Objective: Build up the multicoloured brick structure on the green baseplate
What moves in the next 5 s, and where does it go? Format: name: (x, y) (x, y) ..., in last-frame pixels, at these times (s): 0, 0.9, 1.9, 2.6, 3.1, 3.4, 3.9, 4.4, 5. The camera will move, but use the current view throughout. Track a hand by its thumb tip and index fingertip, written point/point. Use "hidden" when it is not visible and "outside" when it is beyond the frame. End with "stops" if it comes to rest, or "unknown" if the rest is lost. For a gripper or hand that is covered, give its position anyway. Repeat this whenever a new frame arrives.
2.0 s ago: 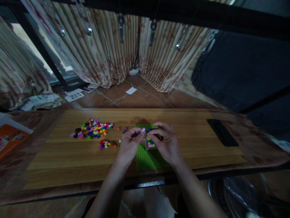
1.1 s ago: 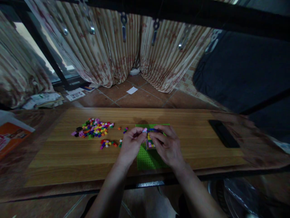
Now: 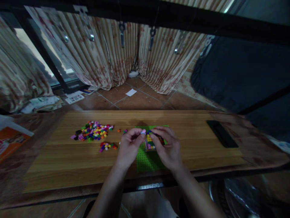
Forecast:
light pink brick: (144, 131) (151, 136) (151, 137) (156, 134) (155, 134) hidden hidden hidden hidden
light blue brick: hidden (139, 131) (144, 134) (143, 133) (142, 133) (144, 134) (144, 133) (144, 134) (147, 132)
left hand: (147, 135)/(146, 135) (142, 132)/(141, 133) (146, 135)/(146, 136) (146, 135)/(146, 136) (145, 134)/(144, 136) (147, 135)/(147, 136) (147, 135)/(147, 137) (147, 135)/(147, 136) (148, 135)/(147, 128)
right hand: (153, 136)/(150, 133) (153, 136)/(151, 136) (152, 138)/(152, 137) (158, 135)/(159, 135) (158, 136)/(156, 136) (153, 138)/(150, 138) (152, 136)/(150, 136) (150, 136)/(150, 136) (154, 136)/(152, 131)

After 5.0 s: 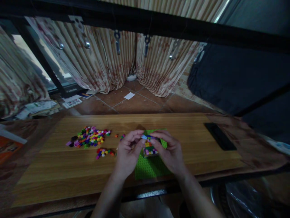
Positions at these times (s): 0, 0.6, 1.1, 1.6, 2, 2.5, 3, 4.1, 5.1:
light blue brick: (144, 137) (155, 140) (150, 139) (152, 140) hidden hidden hidden hidden hidden
left hand: (146, 141)/(144, 133) (142, 137)/(140, 132) (149, 139)/(148, 135) (149, 136)/(150, 135) (150, 137)/(151, 135) (150, 138)/(151, 136) (132, 138)/(131, 134) (121, 145)/(125, 144) (99, 155)/(105, 154)
right hand: (152, 141)/(150, 136) (157, 140)/(156, 138) (152, 140)/(152, 139) (156, 135)/(155, 132) (151, 138)/(150, 134) (150, 139)/(150, 134) (159, 133)/(158, 132) (159, 132)/(158, 133) (105, 182)/(110, 153)

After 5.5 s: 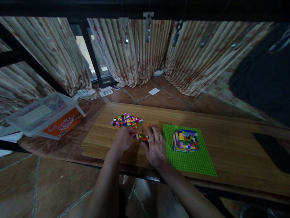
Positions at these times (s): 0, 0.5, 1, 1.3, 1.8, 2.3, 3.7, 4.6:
pink brick: hidden hidden hidden hidden (163, 130) (177, 131) (192, 134) (191, 134)
orange brick: hidden hidden hidden hidden (159, 130) (172, 130) hidden hidden
red brick: hidden hidden hidden (139, 132) (156, 129) (169, 130) hidden hidden
left hand: (132, 135)/(136, 135) (130, 136)/(136, 135) (134, 137)/(139, 134) (138, 133)/(140, 132) (161, 135)/(161, 130) (173, 134)/(173, 130) (180, 130)/(178, 127) (180, 130)/(178, 128)
right hand: (144, 141)/(147, 129) (129, 165)/(125, 153) (140, 152)/(136, 147) (144, 148)/(139, 146) (165, 134)/(163, 130) (178, 134)/(175, 132) (194, 136)/(191, 135) (194, 136)/(190, 134)

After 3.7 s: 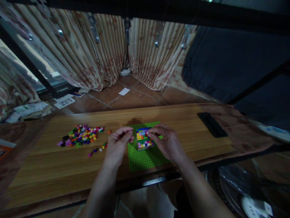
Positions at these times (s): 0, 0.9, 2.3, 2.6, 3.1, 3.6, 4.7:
right hand: (149, 134)/(147, 134) (149, 134)/(146, 134) (149, 134)/(145, 133) (156, 128)/(153, 125) (150, 136)/(150, 134) (152, 135)/(149, 133) (152, 133)/(151, 133)

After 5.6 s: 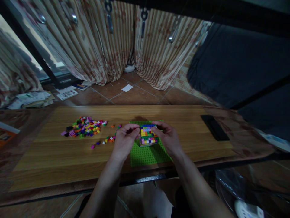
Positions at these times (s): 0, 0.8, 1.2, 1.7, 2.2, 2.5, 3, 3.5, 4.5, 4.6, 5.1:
orange brick: hidden (133, 125) (145, 127) (150, 129) (158, 129) (155, 130) (154, 130) (153, 131) hidden hidden hidden
red brick: hidden hidden (141, 128) (146, 131) (135, 126) stops
left hand: (142, 129)/(141, 128) (135, 126)/(135, 123) (146, 131)/(143, 124) (148, 135)/(147, 130) (138, 128)/(137, 124) stops
right hand: (152, 128)/(152, 124) (157, 123)/(155, 122) (148, 131)/(148, 125) (152, 131)/(150, 130) (158, 131)/(156, 131) (156, 131)/(154, 130) (155, 131)/(155, 128) (159, 127)/(159, 126) (153, 127)/(152, 126) (153, 127)/(152, 125) (164, 119)/(161, 121)

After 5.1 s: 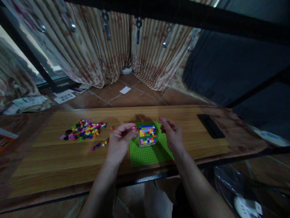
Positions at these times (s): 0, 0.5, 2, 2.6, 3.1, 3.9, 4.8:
red brick: (135, 128) (144, 130) (154, 131) stops
left hand: (138, 130)/(136, 127) (144, 132)/(144, 129) (142, 130)/(140, 126) (137, 128)/(136, 125) (136, 129)/(135, 126) (108, 128)/(109, 125) (115, 126)/(118, 126)
right hand: (162, 119)/(159, 121) (145, 135)/(144, 130) (155, 133)/(157, 130) (152, 128)/(152, 125) (151, 129)/(151, 125) (162, 121)/(159, 124) (160, 122)/(157, 125)

